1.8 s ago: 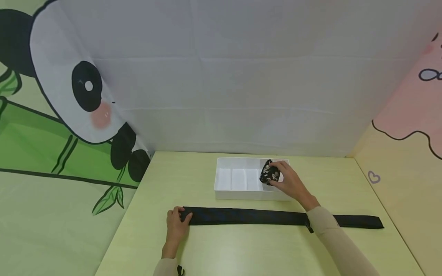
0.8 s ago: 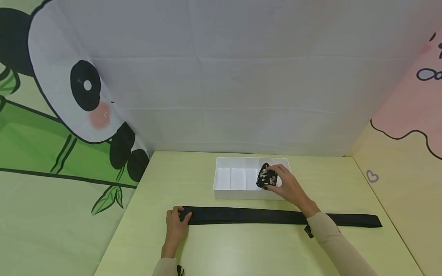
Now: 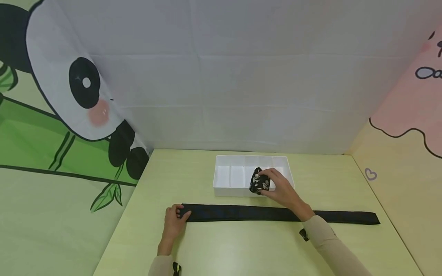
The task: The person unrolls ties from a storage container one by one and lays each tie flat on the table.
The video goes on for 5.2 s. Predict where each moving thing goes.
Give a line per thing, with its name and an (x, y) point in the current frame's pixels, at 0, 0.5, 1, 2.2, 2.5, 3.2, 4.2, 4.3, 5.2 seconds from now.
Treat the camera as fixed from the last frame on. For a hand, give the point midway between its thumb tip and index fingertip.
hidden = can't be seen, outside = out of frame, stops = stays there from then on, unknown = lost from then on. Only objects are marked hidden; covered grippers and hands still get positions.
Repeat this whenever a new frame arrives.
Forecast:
black floral tie: (260, 182) (255, 188) (251, 194) (237, 206) (234, 210) (222, 219) (207, 227) (206, 227) (196, 233)
right hand: (253, 182) (249, 188) (244, 194) (229, 207) (225, 211) (214, 219) (198, 225) (197, 226) (187, 231)

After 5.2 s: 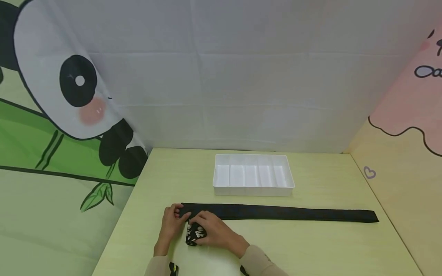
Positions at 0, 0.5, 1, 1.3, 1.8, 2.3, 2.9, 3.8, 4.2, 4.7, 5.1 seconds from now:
black floral tie: (195, 233) (189, 235) (184, 236) (181, 236) (176, 236) (173, 237) (171, 238) (172, 237) (174, 237) stops
left hand: (180, 209) (178, 207) (171, 209) (165, 214) (161, 221) (161, 225) (160, 229) (160, 233) stops
right hand: (186, 231) (180, 232) (175, 233) (171, 233) (168, 232) (167, 234) (165, 232) (166, 234) stops

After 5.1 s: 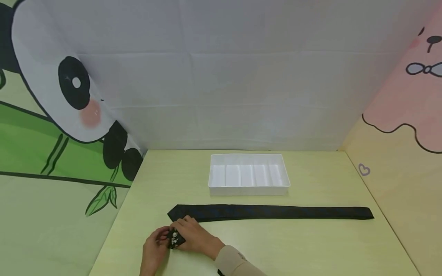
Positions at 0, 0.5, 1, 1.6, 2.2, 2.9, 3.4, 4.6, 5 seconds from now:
black floral tie: (175, 238) (178, 238) (181, 236) (183, 235) (185, 235) (189, 234) (194, 233) stops
left hand: (162, 232) (164, 232) (165, 232) (165, 232) (165, 232) (170, 227) (177, 226) (178, 231) (178, 231)
right hand: (168, 237) (170, 236) (175, 234) (180, 233) (185, 232) (193, 230) (195, 229) stops

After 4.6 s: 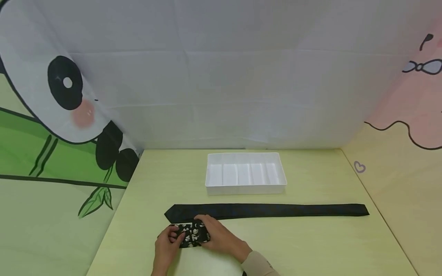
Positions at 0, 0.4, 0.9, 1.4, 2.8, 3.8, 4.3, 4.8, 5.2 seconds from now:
black floral tie: (191, 234) (191, 234) (192, 234) (195, 233) (201, 233) (205, 233) (208, 233) (210, 232) (211, 233)
right hand: (191, 228) (195, 228) (197, 229) (202, 228) (214, 227) (222, 226) (227, 227) (231, 227) (233, 227)

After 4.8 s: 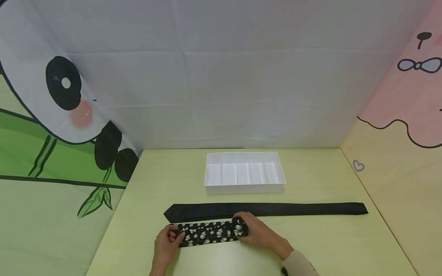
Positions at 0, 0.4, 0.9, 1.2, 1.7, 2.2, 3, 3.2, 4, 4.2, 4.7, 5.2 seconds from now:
black floral tie: (209, 232) (211, 232) (212, 232) (214, 231) (215, 232) (217, 231) (220, 231) (221, 231) (224, 230) (225, 230) (226, 230) (230, 230)
right hand: (230, 226) (232, 226) (236, 225) (239, 225) (244, 224) (247, 224) (254, 224) (255, 224) (260, 226) (261, 226) (263, 227) (269, 228)

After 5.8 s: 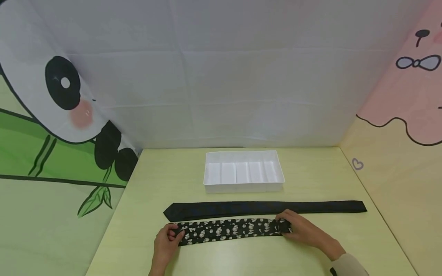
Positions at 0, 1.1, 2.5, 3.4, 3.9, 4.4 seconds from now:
black floral tie: (231, 228) (235, 228) (239, 228) (243, 228) (245, 228) (246, 227)
right hand: (272, 227) (281, 227) (289, 227) (298, 226) (302, 225) (304, 225)

